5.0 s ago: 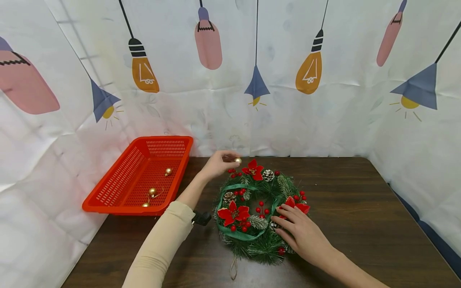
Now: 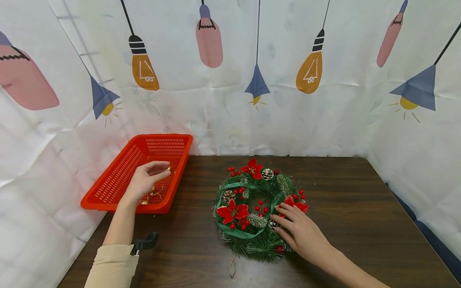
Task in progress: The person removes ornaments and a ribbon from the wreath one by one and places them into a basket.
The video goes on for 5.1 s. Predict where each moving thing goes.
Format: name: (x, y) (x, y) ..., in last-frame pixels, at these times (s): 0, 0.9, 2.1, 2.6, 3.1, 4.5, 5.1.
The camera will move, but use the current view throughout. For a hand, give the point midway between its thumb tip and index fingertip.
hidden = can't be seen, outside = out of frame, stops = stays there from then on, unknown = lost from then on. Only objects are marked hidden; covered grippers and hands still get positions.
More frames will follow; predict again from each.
green ribbon: (218, 203) (218, 203) (218, 203) (220, 202) (218, 201) (201, 191) (184, 181)
left hand: (159, 168) (185, 183) (211, 203) (213, 206) (210, 204) (190, 187) (172, 173)

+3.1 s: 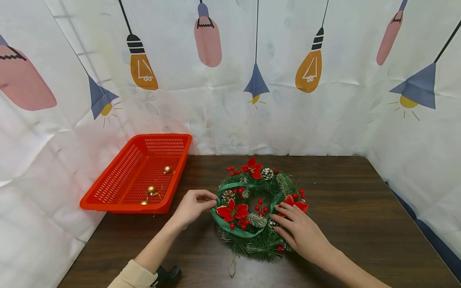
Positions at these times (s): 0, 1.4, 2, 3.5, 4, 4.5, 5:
green ribbon: (218, 201) (200, 191) (183, 181) (153, 170) (144, 158) (138, 151) (125, 143)
left hand: (209, 204) (189, 187) (171, 173) (120, 146) (105, 128) (98, 114) (83, 97)

